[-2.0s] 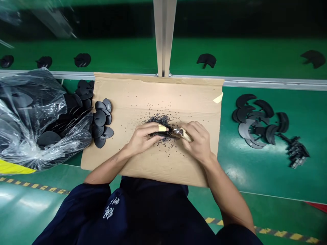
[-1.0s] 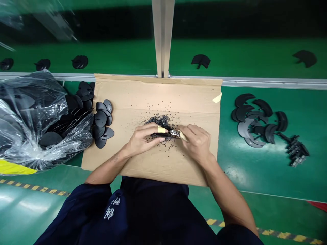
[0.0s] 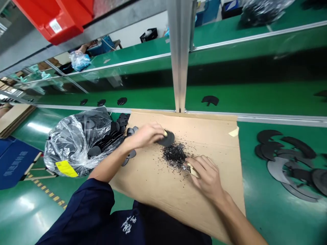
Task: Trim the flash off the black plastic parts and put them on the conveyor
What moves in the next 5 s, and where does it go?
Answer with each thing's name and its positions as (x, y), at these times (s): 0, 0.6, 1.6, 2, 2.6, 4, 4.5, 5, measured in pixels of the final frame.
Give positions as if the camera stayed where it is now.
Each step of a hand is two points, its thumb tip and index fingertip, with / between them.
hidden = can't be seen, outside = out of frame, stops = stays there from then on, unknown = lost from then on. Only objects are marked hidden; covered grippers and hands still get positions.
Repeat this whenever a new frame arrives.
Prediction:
yellow-handled flush cutters: (191, 170) (188, 171) (192, 171) (199, 163) (204, 163) (195, 172) stops
black plastic part with disc: (166, 139) (138, 112) stops
curved black plastic part: (210, 101) (210, 101) (176, 162) (184, 159) (188, 163) (181, 166) stops
black oval plastic disc: hidden hidden (133, 132) (135, 130) (179, 160) (170, 162) stops
left hand: (164, 134)/(166, 135) (174, 118)/(173, 119) (164, 155)/(167, 154) (136, 128)/(137, 124) (179, 157)/(177, 151) (179, 165)/(183, 157) (178, 166)/(183, 158) (178, 167)/(183, 161)
right hand: (192, 164)/(184, 159) (190, 168)/(184, 164) (184, 165)/(182, 163) (186, 159)/(189, 158) (188, 159)/(194, 162) (183, 166)/(181, 163) stops

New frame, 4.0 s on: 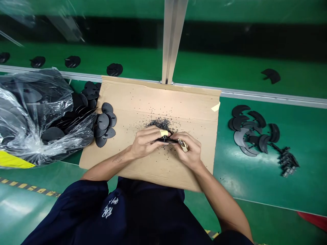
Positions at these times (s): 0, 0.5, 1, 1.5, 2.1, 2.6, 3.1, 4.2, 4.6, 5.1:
yellow-handled flush cutters: (183, 145) (182, 146) (182, 146) (185, 142) (178, 141) (178, 138) (180, 140) (179, 139) (179, 140) (178, 136)
curved black plastic part: (168, 140) (168, 141) (167, 142) (162, 139) (161, 140) (160, 139) (162, 135) (164, 138) (162, 139) (166, 138)
left hand: (168, 140)/(174, 132) (166, 141)/(174, 133) (167, 142)/(173, 136) (167, 141)/(170, 135) (167, 144)/(171, 137) (167, 142)/(169, 136) (165, 137)/(165, 131) (164, 138)/(171, 133) (166, 141)/(171, 134) (158, 134)/(168, 132)
right hand: (172, 140)/(170, 138) (171, 142)/(169, 139) (171, 142)/(168, 140) (175, 138)/(172, 134) (177, 135)/(171, 131) (179, 133)/(174, 132) (173, 136)/(171, 132) (180, 134)/(174, 131) (181, 133)/(175, 133) (181, 132)/(175, 128)

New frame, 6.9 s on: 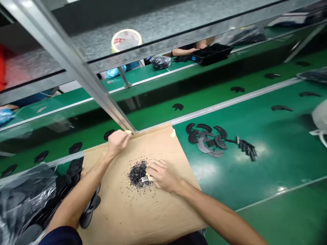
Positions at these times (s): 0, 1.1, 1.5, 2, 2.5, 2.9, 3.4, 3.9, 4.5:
yellow-handled flush cutters: (149, 178) (157, 161) (152, 167) (157, 164) (158, 163) (155, 162) (151, 167) (153, 169) (151, 176)
curved black plastic part: (178, 107) (154, 155) (154, 162) (163, 167) (167, 167) (158, 167) (155, 173) (152, 173) (150, 177)
black oval plastic disc: hidden hidden (90, 173) (133, 167) (142, 170) (133, 170) (135, 176) (135, 176) (131, 180)
left hand: (130, 131)/(129, 135) (146, 154)/(146, 155) (81, 173)/(88, 171) (129, 168)/(131, 166) (143, 169)/(147, 165) (131, 170)/(132, 159) (136, 172)/(136, 162) (138, 175)/(140, 171) (138, 178)/(137, 169)
right hand: (151, 175)/(147, 173) (152, 162)/(150, 156) (144, 167)/(143, 165) (145, 172)/(149, 167) (150, 167)/(148, 163) (143, 165)/(146, 162) (138, 174)/(143, 170) (140, 173)/(144, 168) (143, 176)/(139, 176)

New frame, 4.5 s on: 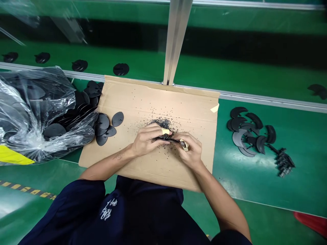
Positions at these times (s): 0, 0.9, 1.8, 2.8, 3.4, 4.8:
yellow-handled flush cutters: (184, 145) (184, 146) (179, 141) (182, 142) (181, 138) (179, 142)
curved black plastic part: (169, 140) (164, 141) (163, 140) (162, 135) (165, 136) (165, 140)
left hand: (171, 140)/(174, 132) (171, 145)/(173, 134) (168, 142)/(172, 137) (167, 137)/(166, 133) (165, 137)/(171, 130) (167, 142)/(172, 136)
right hand: (173, 140)/(171, 139) (170, 141)/(171, 141) (178, 135)/(171, 132) (175, 137)/(172, 134) (180, 134)/(174, 130) (179, 134)/(175, 135)

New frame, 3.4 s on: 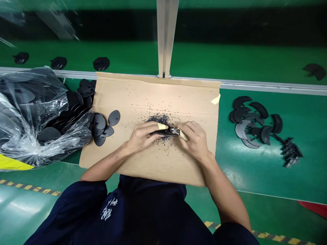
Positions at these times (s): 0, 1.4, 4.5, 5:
curved black plastic part: (163, 133) (163, 138) (129, 62) (129, 62)
left hand: (164, 134)/(169, 127) (166, 140)/(170, 133) (261, 142)/(260, 134) (276, 150)/(283, 150)
right hand: (180, 130)/(173, 126) (178, 129)/(174, 131) (192, 119)/(189, 116) (188, 122)/(191, 120)

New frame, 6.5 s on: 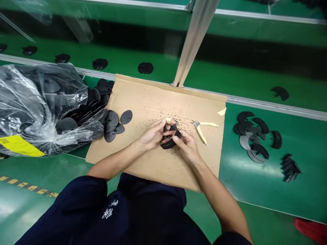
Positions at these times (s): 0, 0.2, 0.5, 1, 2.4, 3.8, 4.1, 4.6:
curved black plastic part: (171, 142) (173, 142) (174, 140) (181, 136) (180, 135) (179, 140) stops
small black plastic pin: (165, 127) (167, 129) (168, 129) (174, 130) (174, 132) hidden hidden hidden
left hand: (167, 115)/(173, 122) (169, 118)/(175, 124) (169, 119)/(176, 125) (175, 129)/(172, 126) (175, 132)/(177, 134) (175, 142)/(170, 141) stops
right hand: (173, 136)/(171, 136) (174, 136)/(171, 135) (176, 135)/(173, 135) (185, 129)/(183, 132) (180, 132)/(180, 134) (176, 138)/(176, 139) (177, 138)/(177, 141) (175, 139)/(178, 144)

